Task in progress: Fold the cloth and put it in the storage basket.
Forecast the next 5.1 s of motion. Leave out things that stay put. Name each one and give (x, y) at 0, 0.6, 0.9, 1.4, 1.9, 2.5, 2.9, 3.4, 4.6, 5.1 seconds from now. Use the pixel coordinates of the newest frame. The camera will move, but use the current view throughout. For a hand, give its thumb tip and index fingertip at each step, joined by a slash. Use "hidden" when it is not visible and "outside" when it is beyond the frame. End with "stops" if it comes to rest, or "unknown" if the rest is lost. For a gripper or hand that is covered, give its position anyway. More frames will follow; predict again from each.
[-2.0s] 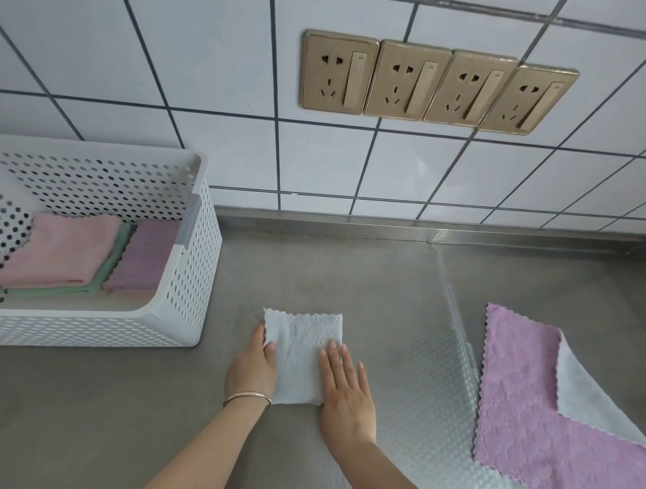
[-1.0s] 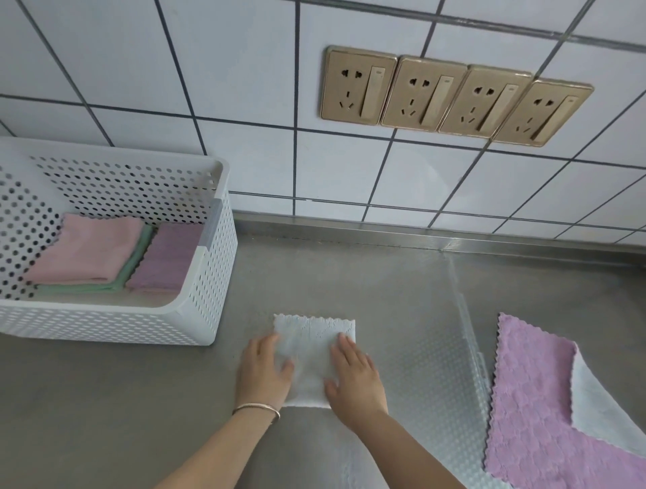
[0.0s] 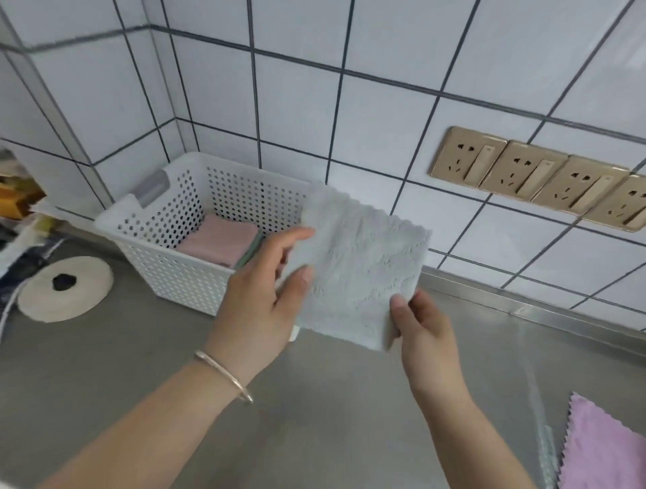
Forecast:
light grey cloth: (355, 268) (213, 208) (214, 222) (215, 231) hidden hidden hidden hidden (215, 230) (215, 230)
purple cloth with grey backing: (608, 454) (608, 454) (608, 454) (608, 454) (608, 454) (608, 454) outside (585, 479) (376, 382) (382, 372)
left hand: (313, 267)/(322, 235) (188, 200)/(197, 207) (187, 215)/(197, 220) (190, 229)/(199, 230) (333, 178)/(341, 179) (519, 481)/(521, 469) (573, 486)/(560, 451) (449, 416)/(455, 396) (364, 386)/(357, 344) (363, 410)/(366, 350)
right hand: (393, 296)/(380, 301) (244, 222)/(243, 229) (244, 242)/(243, 240) (244, 247)/(247, 256) (348, 185)/(343, 187) outside outside outside (399, 385)/(400, 390) (437, 366)/(445, 379)

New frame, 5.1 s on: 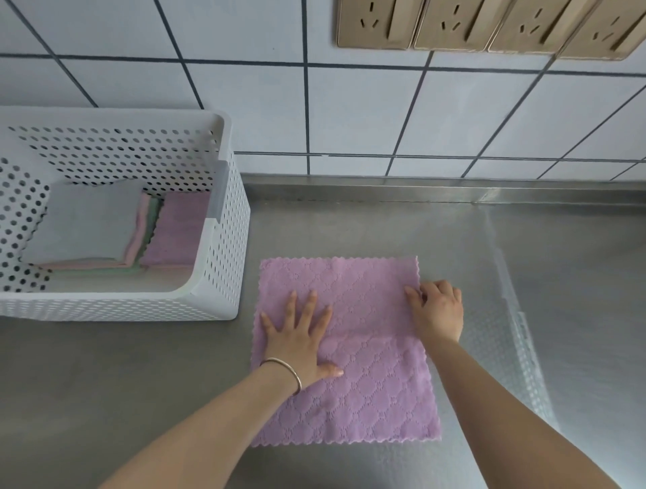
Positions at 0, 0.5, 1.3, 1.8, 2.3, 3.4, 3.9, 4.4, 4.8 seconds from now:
purple cloth with grey backing: (343, 348) (340, 345) (340, 347) (352, 371) (349, 338) (347, 336) (347, 335) (344, 334) (315, 331)
left hand: (342, 367)/(330, 302) (341, 435)/(333, 383) (251, 427)/(277, 403) (263, 405)/(241, 416) (270, 310)/(273, 314) (332, 366)/(328, 331) (334, 372)/(329, 335) (366, 327)/(352, 311) (299, 308)/(294, 332)
right hand: (410, 289)/(421, 299) (367, 405)/(361, 379) (446, 439)/(415, 404) (458, 401)/(462, 420) (431, 313)/(436, 333) (392, 358)/(409, 326) (396, 357)/(433, 333) (402, 359)/(398, 345) (333, 366)/(336, 313)

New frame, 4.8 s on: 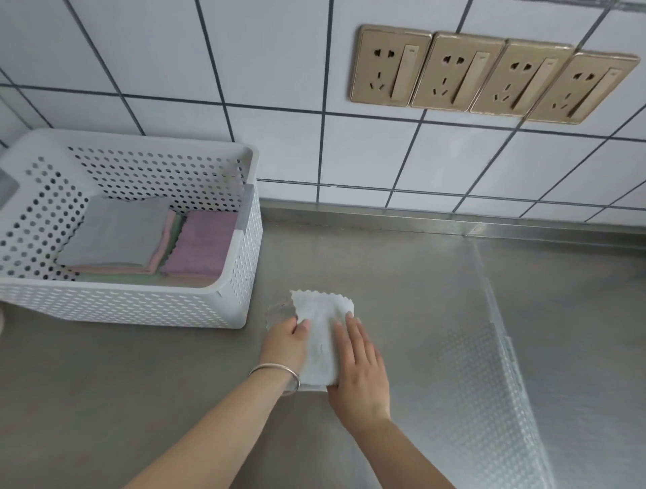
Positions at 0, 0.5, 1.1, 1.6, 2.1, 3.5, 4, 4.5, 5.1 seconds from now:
purple cloth with grey backing: (317, 341) (302, 344) (304, 344) (303, 346) (328, 368) (196, 229) (210, 240) (194, 231) (194, 235)
left hand: (304, 318)/(299, 339) (271, 333)/(262, 349) (309, 361)/(301, 335) (279, 351)/(264, 337) (296, 375)/(287, 374) (176, 237)/(186, 235) (187, 243)/(192, 227) (178, 233)/(182, 226) (147, 241)/(155, 210)
right hand: (332, 376)/(337, 325) (327, 399)/(324, 329) (317, 353)/(330, 335) (331, 360)/(332, 324) (359, 372)/(363, 383) (235, 231)/(241, 230) (237, 241)/(250, 240) (230, 237)/(216, 232) (178, 249)/(186, 219)

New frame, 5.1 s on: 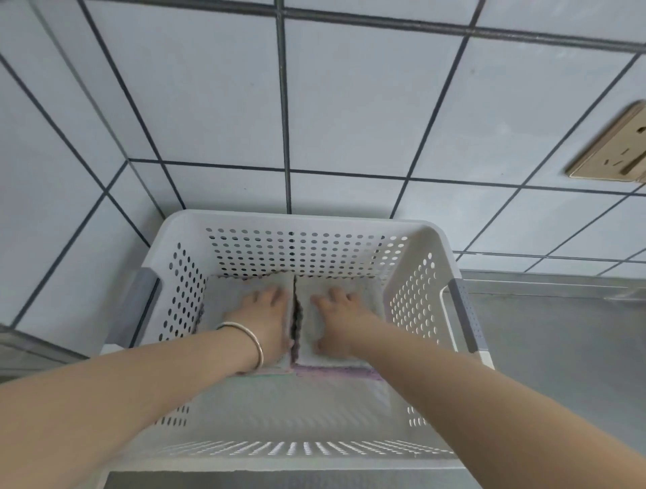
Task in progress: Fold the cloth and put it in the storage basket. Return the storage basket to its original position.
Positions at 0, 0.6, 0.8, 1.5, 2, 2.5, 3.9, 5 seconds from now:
white perforated storage basket: (298, 338) (298, 338) (298, 338) (298, 338) (298, 338) (298, 338) outside hidden
left hand: (284, 332)/(282, 288) (295, 352)/(289, 300) (291, 348)/(294, 296) (287, 311)/(285, 313) (272, 394)/(267, 385) (280, 271)/(281, 271) (593, 438)/(522, 424) unknown
right hand: (320, 339)/(316, 297) (295, 354)/(301, 299) (351, 302)/(357, 279) (366, 317)/(377, 316) (357, 346)/(365, 345) (356, 270)/(366, 271) outside unknown

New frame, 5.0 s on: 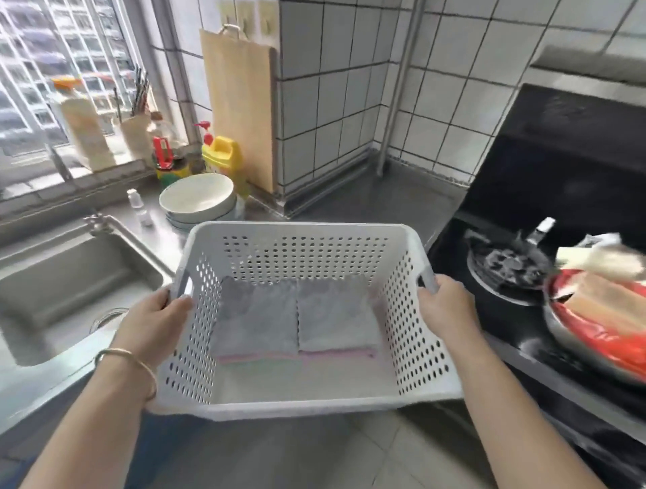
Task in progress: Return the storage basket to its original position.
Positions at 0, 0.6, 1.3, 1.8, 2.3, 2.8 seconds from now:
white perforated storage basket: (303, 321) (341, 219) (355, 200) (372, 187) (384, 180) (385, 177)
left hand: (193, 298)/(200, 304) (283, 191)/(284, 194) (303, 179)/(302, 174) (334, 182)/(325, 188) (374, 189)/(375, 199) (378, 183)/(371, 197)
right hand: (427, 286)/(423, 290) (409, 206)/(418, 206) (423, 177)/(421, 187) (409, 182)/(436, 163) (418, 191)/(437, 177) (425, 186)/(439, 171)

